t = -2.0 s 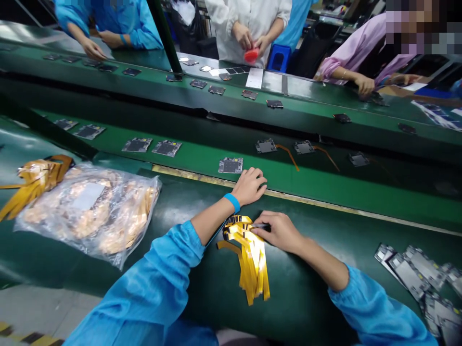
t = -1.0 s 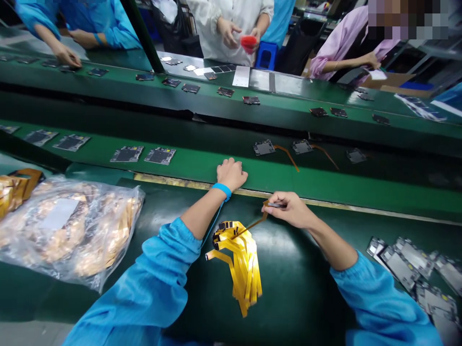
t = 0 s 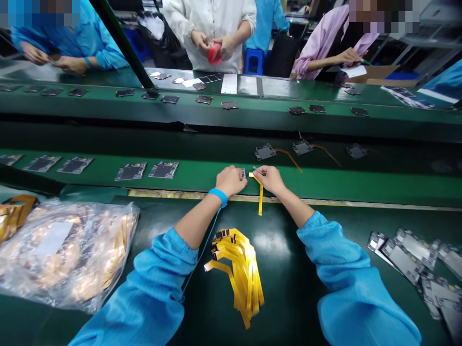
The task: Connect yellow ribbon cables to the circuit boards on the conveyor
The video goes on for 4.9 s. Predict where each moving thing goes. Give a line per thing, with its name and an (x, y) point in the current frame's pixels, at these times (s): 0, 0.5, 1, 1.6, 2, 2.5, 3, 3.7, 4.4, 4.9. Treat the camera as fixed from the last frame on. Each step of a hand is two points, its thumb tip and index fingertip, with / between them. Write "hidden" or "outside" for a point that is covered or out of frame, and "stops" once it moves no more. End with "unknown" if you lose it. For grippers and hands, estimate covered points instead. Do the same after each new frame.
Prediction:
yellow ribbon cable: (261, 191) (272, 193) (281, 197) (289, 197) (293, 196) (298, 201) (273, 200) stops
yellow ribbon cable: hidden hidden hidden hidden hidden hidden hidden (221, 224) (220, 195) (225, 194)
gray circuit board: (240, 174) (250, 174) (258, 178) (266, 178) (268, 177) (272, 179) (244, 191) stops
gray circuit board: (164, 169) (164, 169) (164, 169) (164, 169) (164, 169) (164, 169) (164, 169) (207, 169) (209, 173) (206, 174)
left hand: (242, 179)/(241, 181) (246, 177)/(244, 179) (245, 189)/(249, 184) (258, 193)/(259, 184) (270, 195)/(268, 183) (274, 197)/(272, 184) (232, 186)/(235, 186) (211, 173)/(212, 174) (211, 176)/(215, 179) (215, 183)/(221, 180)
right hand: (253, 173)/(254, 175) (257, 174)/(257, 176) (260, 176)/(260, 178) (265, 176)/(264, 178) (268, 173)/(267, 177) (274, 178)/(274, 179) (251, 226)/(252, 225) (241, 196)/(248, 198) (225, 173)/(229, 176) (231, 174)/(233, 177)

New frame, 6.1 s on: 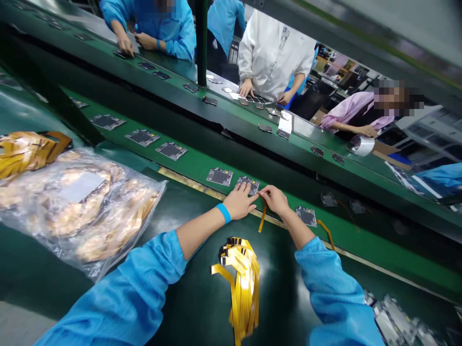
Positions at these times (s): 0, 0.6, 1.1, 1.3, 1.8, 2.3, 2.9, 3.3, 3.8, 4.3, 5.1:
yellow ribbon cable: (263, 212) (336, 210) stops
yellow ribbon cable: hidden hidden hidden hidden (267, 258) (270, 218) (268, 211) (272, 212) (277, 214) (283, 218) (292, 221)
gray circuit board: (248, 185) (315, 204) stops
gray circuit board: (220, 177) (220, 177) (220, 177) (220, 177) (235, 182) (247, 187) (251, 189) (255, 190) (261, 192) (267, 194) (271, 196)
left hand: (255, 206)/(258, 194) (252, 204)/(246, 207) (251, 203)/(245, 207) (251, 203)/(245, 207) (245, 188)/(242, 190) (244, 189)/(244, 192) (247, 198)/(249, 196) (249, 201)/(253, 197) (253, 203)/(257, 199) (257, 205)/(261, 201) (273, 213)/(274, 202)
right hand: (262, 193)/(261, 194) (268, 192)/(267, 194) (248, 252)/(251, 248) (249, 258)/(252, 257) (267, 230)/(267, 233) (261, 198)/(261, 201) (260, 192)/(259, 198) (263, 193)/(262, 199) (266, 195)/(267, 201) (269, 197)/(270, 203) (276, 196)/(276, 201)

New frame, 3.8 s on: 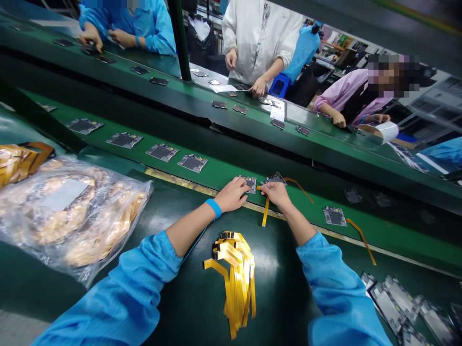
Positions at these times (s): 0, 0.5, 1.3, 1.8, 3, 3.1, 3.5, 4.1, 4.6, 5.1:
yellow ribbon cable: (267, 205) (273, 208) (283, 210) (289, 213) (289, 181) stops
yellow ribbon cable: hidden hidden hidden hidden hidden hidden (250, 252) (256, 209) (249, 202) (255, 204)
gray circuit board: (248, 184) (255, 185) (261, 187) (264, 189) (274, 187) stops
gray circuit board: (193, 162) (193, 162) (193, 162) (193, 162) (193, 162) (193, 162) (229, 176) (236, 175) (239, 178) (242, 179)
left hand: (246, 196)/(250, 191) (250, 198)/(255, 193) (268, 204)/(269, 193) (269, 205)/(271, 199) (235, 188)/(236, 192) (234, 187)/(236, 191) (229, 177)/(227, 180) (237, 182)/(235, 183) (235, 187)/(239, 185) (241, 193)/(246, 187)
right hand: (260, 186)/(261, 192) (263, 188)/(265, 195) (270, 187)/(270, 192) (273, 192)/(274, 195) (240, 250)/(242, 251) (242, 248)/(243, 250) (249, 226)/(250, 225) (250, 190)/(250, 193) (249, 184)/(250, 185) unknown

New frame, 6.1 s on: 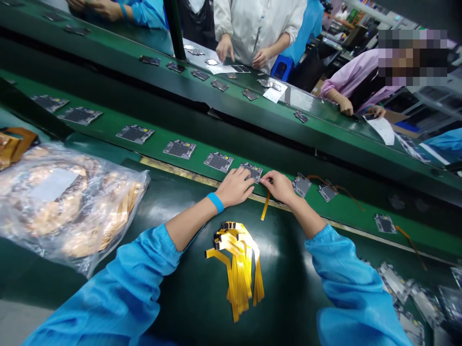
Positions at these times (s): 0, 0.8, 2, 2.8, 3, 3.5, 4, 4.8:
yellow ribbon cable: (267, 201) (313, 184) stops
yellow ribbon cable: hidden hidden (264, 194) (263, 196) (266, 196) (269, 196) (281, 195) (286, 175)
gray circuit board: (250, 173) (285, 173) stops
gray circuit board: (219, 161) (219, 161) (250, 167) (258, 171) (259, 171) (261, 173) (266, 174) (270, 174)
left hand: (253, 188)/(253, 184) (248, 180)/(246, 184) (244, 173)/(243, 173) (246, 181)/(249, 180) (249, 185)/(254, 180) (255, 189)/(259, 183) (264, 191)/(267, 184) (256, 184)/(258, 188)
right hand: (260, 180)/(261, 182) (244, 241)/(245, 234) (258, 176)/(256, 178) (259, 178)/(258, 181) (261, 178)/(260, 182) (266, 179)/(265, 183) (270, 176)/(269, 181) (284, 181)/(284, 183)

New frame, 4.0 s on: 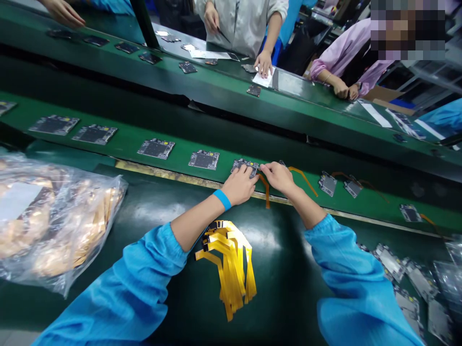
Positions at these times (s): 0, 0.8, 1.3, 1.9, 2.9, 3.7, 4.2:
yellow ribbon cable: (267, 188) (272, 167) (317, 181) stops
yellow ribbon cable: hidden hidden hidden (241, 248) (258, 191) (268, 189) (274, 199)
gray circuit board: (246, 168) (255, 167) (291, 171) stops
gray circuit board: (204, 160) (204, 160) (204, 160) (231, 163) (241, 168) (245, 168) (250, 170)
left hand: (254, 185)/(257, 177) (244, 178)/(246, 182) (241, 175)/(243, 182) (235, 168)/(233, 170) (238, 173)/(240, 175) (253, 184)/(255, 178) (254, 185)/(258, 182)
right hand: (260, 168)/(260, 174) (275, 173)/(275, 174) (234, 241)/(235, 231) (242, 221)/(242, 223) (250, 170)/(250, 174) (258, 168)/(257, 172) (263, 175)/(262, 177)

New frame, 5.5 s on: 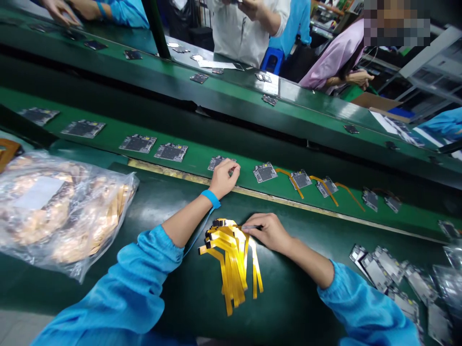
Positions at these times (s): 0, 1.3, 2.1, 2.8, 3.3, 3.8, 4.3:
yellow ribbon cable: (246, 248) (256, 192) (268, 189) (275, 200) (289, 172) stops
gray circuit board: (219, 164) (241, 169) (246, 170) (253, 173) (257, 169) (265, 171) (265, 171)
gray circuit board: (171, 152) (171, 152) (171, 152) (171, 152) (171, 152) (171, 152) (224, 164)
left hand: (237, 166)/(238, 172) (237, 175)/(240, 175) (254, 188)/(256, 179) (254, 185)/(255, 185) (250, 180)/(250, 185) (248, 177)/(248, 183) (225, 163)/(223, 167)
right hand: (242, 230)/(240, 233) (252, 173)/(251, 176) (259, 170)/(259, 176) (264, 180)/(264, 182) (259, 203)/(262, 201) (240, 235)/(241, 229) (241, 234)/(244, 234)

